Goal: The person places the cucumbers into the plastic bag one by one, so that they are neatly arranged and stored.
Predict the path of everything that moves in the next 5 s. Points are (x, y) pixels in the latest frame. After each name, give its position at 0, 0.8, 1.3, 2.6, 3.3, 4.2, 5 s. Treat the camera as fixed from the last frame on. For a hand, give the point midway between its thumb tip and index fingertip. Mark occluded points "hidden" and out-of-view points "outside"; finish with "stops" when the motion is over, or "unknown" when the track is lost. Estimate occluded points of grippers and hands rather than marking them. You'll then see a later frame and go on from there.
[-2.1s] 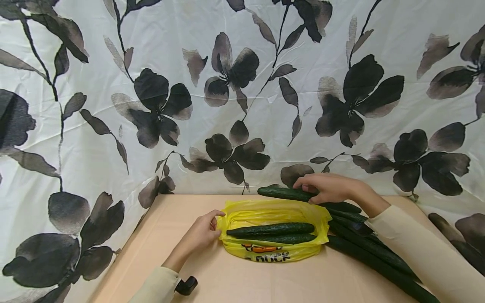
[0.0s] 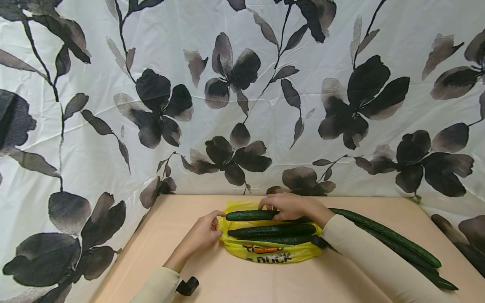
right hand: (265, 217) (264, 222) (267, 222) (288, 214) (318, 208) (352, 219) (363, 224)

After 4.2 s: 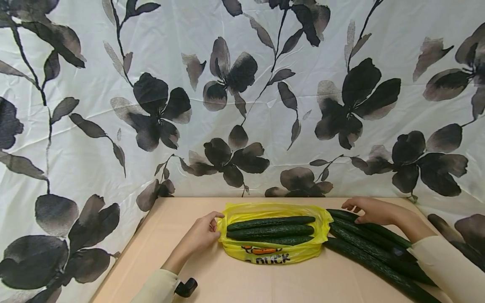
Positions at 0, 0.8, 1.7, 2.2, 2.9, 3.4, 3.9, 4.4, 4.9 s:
curved dark green cucumber: (385, 232) (385, 232) (385, 237) (385, 238) (382, 229) (378, 222) (370, 217) (358, 212) (342, 207)
right hand: (349, 217) (360, 222) (364, 226) (363, 227) (360, 222) (357, 216) (350, 213) (339, 206) (326, 203)

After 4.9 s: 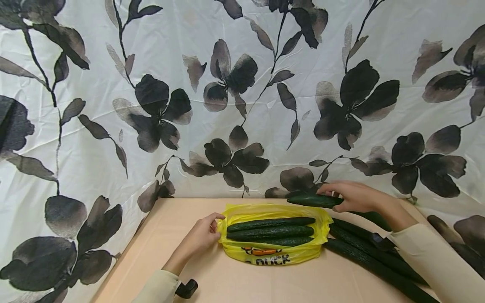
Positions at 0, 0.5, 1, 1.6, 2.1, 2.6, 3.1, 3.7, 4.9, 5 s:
curved dark green cucumber: (342, 204) (326, 200) (308, 201) (289, 201) (276, 204) (274, 206) (271, 211) (269, 214) (272, 209) (272, 209)
right hand: (325, 202) (310, 202) (294, 204) (277, 204) (266, 209) (265, 210) (261, 215) (258, 217) (263, 211) (266, 210)

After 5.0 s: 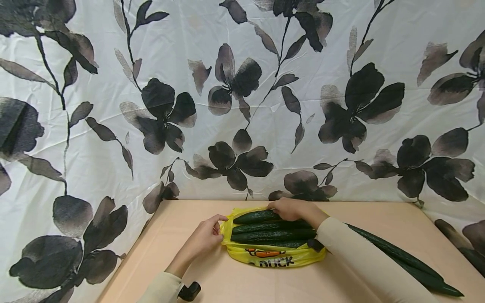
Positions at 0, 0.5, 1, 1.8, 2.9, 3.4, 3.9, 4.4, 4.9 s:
right hand: (269, 213) (280, 211) (285, 209) (303, 211) (311, 204) (311, 203) (315, 204) (325, 210) (337, 217)

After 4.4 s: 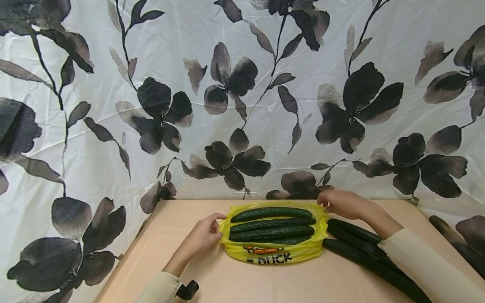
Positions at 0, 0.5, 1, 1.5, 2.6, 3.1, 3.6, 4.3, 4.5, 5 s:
long dark green cucumber: (385, 245) (385, 245) (385, 245) (385, 245) (385, 245) (385, 246) (385, 245) (386, 242) (386, 240) (380, 234)
right hand: (322, 211) (334, 219) (346, 229) (357, 231) (371, 241) (373, 242) (372, 242) (373, 241) (373, 239) (368, 234)

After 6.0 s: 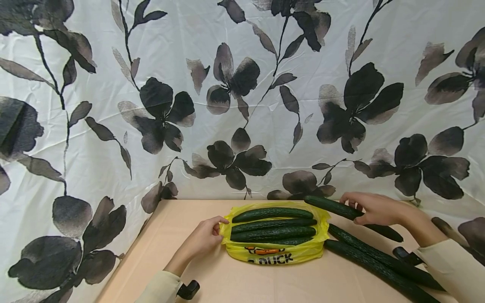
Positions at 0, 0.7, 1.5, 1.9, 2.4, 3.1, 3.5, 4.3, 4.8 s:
long dark green cucumber: (355, 215) (333, 213) (313, 211) (303, 213) (290, 218) (279, 223) (277, 228) stops
right hand: (345, 216) (325, 214) (307, 213) (298, 216) (285, 219) (272, 225) (272, 231) (270, 234) (275, 232)

